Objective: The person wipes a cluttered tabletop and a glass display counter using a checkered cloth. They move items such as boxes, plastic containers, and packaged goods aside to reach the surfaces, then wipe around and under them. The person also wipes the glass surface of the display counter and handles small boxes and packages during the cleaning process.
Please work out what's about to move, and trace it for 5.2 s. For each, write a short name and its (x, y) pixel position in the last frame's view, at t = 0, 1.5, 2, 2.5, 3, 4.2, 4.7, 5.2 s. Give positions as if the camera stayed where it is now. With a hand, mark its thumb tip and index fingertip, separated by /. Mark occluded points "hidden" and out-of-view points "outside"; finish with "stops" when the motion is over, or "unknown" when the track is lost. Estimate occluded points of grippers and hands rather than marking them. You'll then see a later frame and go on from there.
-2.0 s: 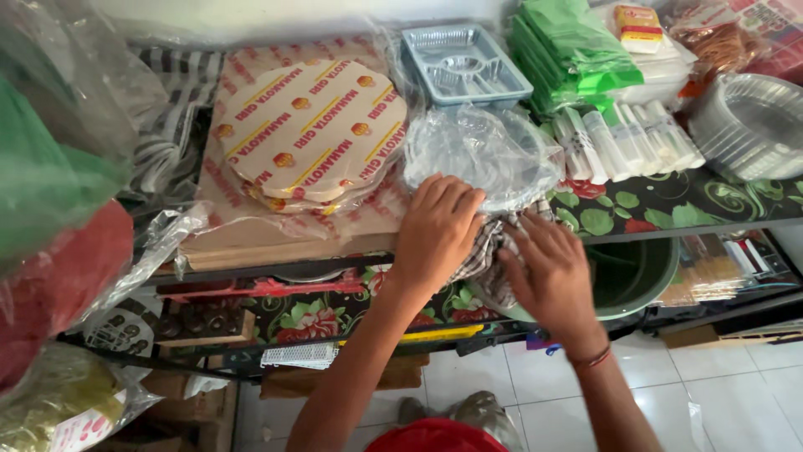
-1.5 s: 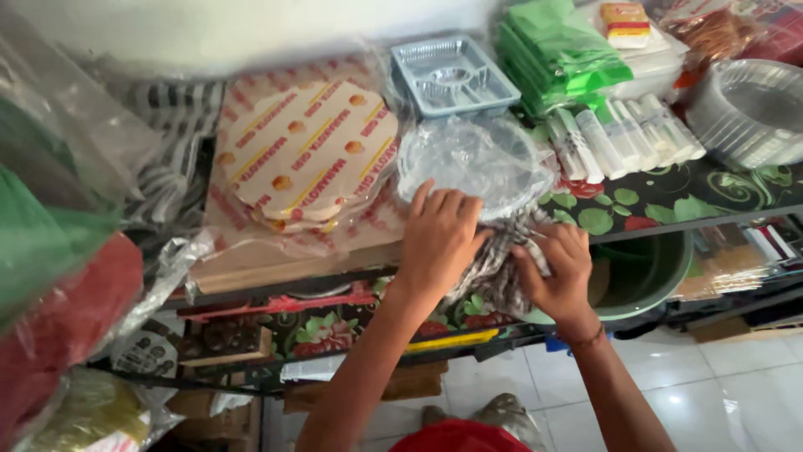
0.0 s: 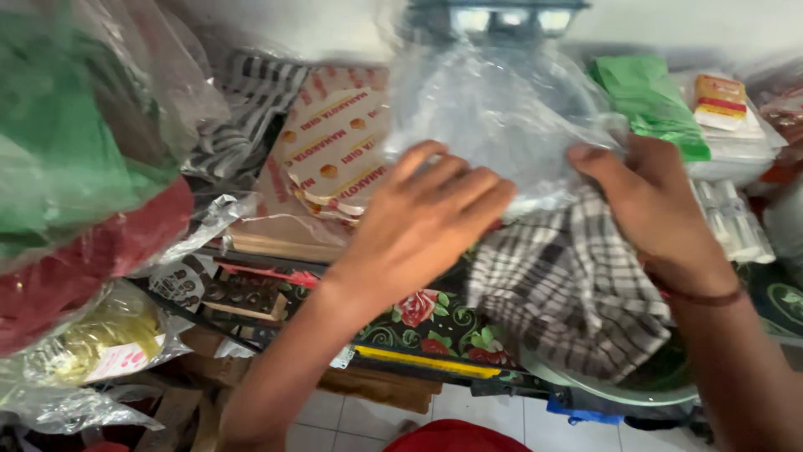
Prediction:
checkered cloth: (571, 289) (493, 143) (507, 132) (495, 176) (499, 115) (505, 173) (490, 153) (517, 156)
bag of pale blue plastic trays: (499, 94) (355, 120) stops
left hand: (479, 214)/(497, 193) (521, 262)/(497, 191) (522, 255)/(491, 191) (518, 260)/(491, 191) (523, 254)/(492, 197) (526, 257)/(488, 189) (528, 255)/(489, 176) (529, 254)/(486, 189)
right hand: (578, 157)/(571, 162) (466, 198)/(460, 162) (476, 155)/(492, 123) (481, 245)/(477, 197) (465, 141)/(479, 111) (483, 238)/(483, 194) (468, 215)/(465, 162) (486, 189)/(498, 146)

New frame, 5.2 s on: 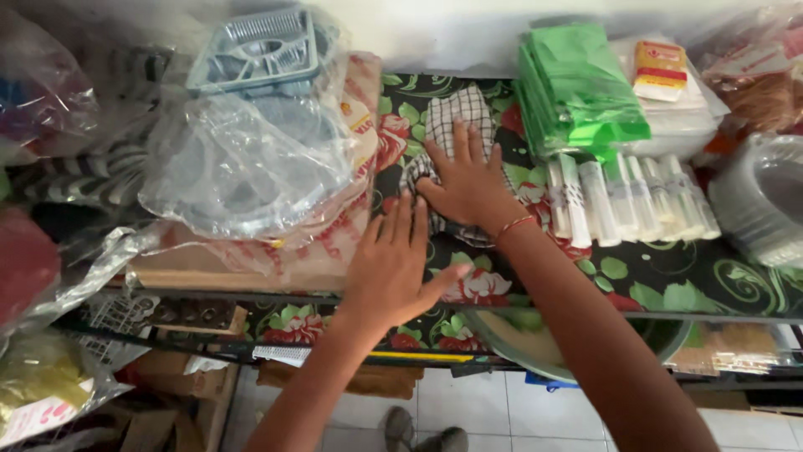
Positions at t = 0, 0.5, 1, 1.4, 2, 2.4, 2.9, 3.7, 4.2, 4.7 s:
checkered cloth: (454, 151) (469, 158) (476, 158) (429, 188) (435, 101) (464, 115) (471, 156) (547, 282) (745, 295) (504, 283)
left hand: (465, 264)/(416, 196) (476, 257)/(430, 196) (476, 251)/(425, 198) (475, 252)/(419, 191) (478, 260)/(425, 206) (478, 261)/(427, 206) (473, 252)/(414, 188) (516, 303)/(503, 252) (590, 351)/(586, 298) (467, 263)/(451, 212)
right hand: (424, 189)/(433, 141) (442, 201)/(452, 158) (442, 193)/(457, 148) (423, 252)/(410, 196) (410, 111)/(430, 72) (434, 120)/(462, 91) (444, 169)/(471, 126) (574, 327)/(561, 288) (743, 320)/(757, 290) (526, 345)/(513, 288)

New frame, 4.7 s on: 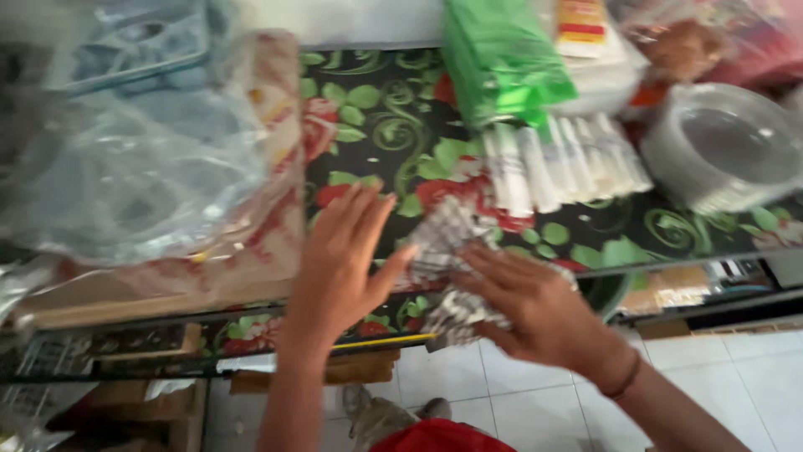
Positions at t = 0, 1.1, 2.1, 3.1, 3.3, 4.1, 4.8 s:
checkered cloth: (454, 264) (402, 100) (384, 245) (704, 257) (704, 253) (414, 222) (358, 133)
left hand: (411, 250)/(388, 198) (419, 256)/(371, 185) (383, 298)/(383, 204) (650, 331)/(621, 270) (630, 330)/(611, 267) (406, 268)/(368, 191) (415, 267)/(369, 190)
right hand: (482, 323)/(463, 268) (373, 113)/(393, 73) (387, 304)/(360, 246) (691, 269)/(699, 254) (693, 266)/(703, 249) (402, 287)/(393, 234) (333, 167)/(326, 110)

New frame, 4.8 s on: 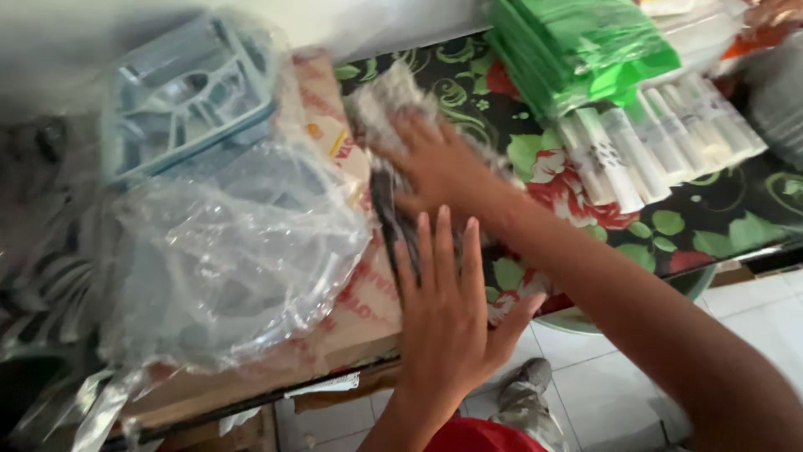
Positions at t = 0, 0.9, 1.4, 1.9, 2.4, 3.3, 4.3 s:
checkered cloth: (414, 151) (429, 166) (440, 142) (442, 154) (420, 111) (452, 201) (467, 130)
left hand: (536, 301)/(465, 222) (538, 311)/(482, 231) (540, 309)/(472, 232) (542, 314)/(478, 234) (538, 307)/(476, 238) (545, 313)/(475, 228) (542, 310)/(464, 227)
right hand: (393, 192)/(375, 132) (415, 199)/(398, 148) (414, 181)/(408, 108) (419, 195)/(409, 119) (393, 121)/(400, 65) (439, 261)/(412, 199) (448, 149)/(448, 98)

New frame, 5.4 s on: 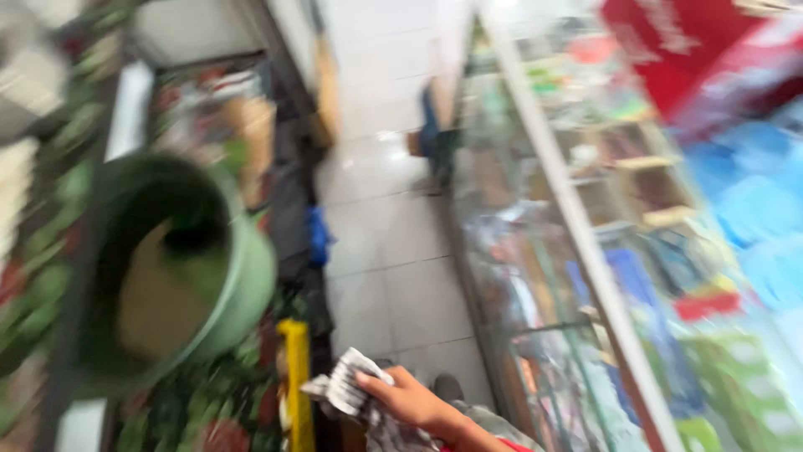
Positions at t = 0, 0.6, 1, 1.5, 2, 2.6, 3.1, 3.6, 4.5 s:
checkered cloth: (354, 395) (655, 347) (627, 300) (650, 272) (606, 93) (531, 101) (439, 227) (485, 211) (469, 190)
left hand: (223, 406)/(163, 360) (390, 330)/(387, 303) (429, 284)/(435, 265) (546, 154)/(559, 131) (536, 51)/(553, 29) (540, 19)/(548, 13) (485, 67)/(488, 70) (471, 80)/(490, 93) (459, 84)/(457, 88)
right hand: (359, 373)/(354, 392) (663, 380)/(694, 358) (582, 293)/(634, 275) (601, 261)/(658, 248) (567, 91)/(609, 71) (499, 122)/(521, 87) (464, 238)/(477, 247) (520, 214)/(504, 196) (490, 180)/(489, 177)

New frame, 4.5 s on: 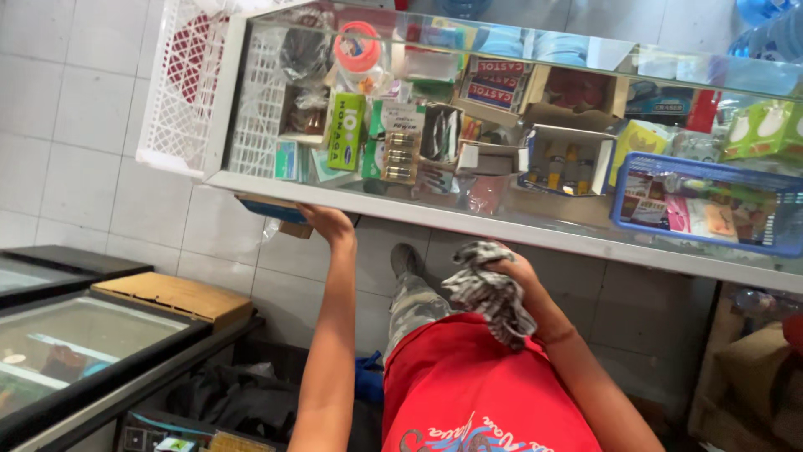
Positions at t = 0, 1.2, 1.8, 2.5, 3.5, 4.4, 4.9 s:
checkered cloth: (492, 291) (379, 208) (403, 209) (499, 241) (471, 287) (403, 251) (409, 226)
sliding glass door: hidden (440, 241) (443, 241) (557, 261) hidden hidden hidden
left hand: (306, 197)/(298, 190) (346, 206)/(323, 195) (363, 213)/(345, 206) (465, 235)/(447, 219) (440, 217)/(432, 207) (384, 181)/(370, 160) (384, 184)/(375, 170)
right hand: (493, 263)/(475, 249) (336, 221)/(318, 205) (362, 223)/(351, 207) (451, 243)/(442, 223) (479, 273)/(486, 234) (407, 215)/(423, 172) (411, 211)/(414, 187)

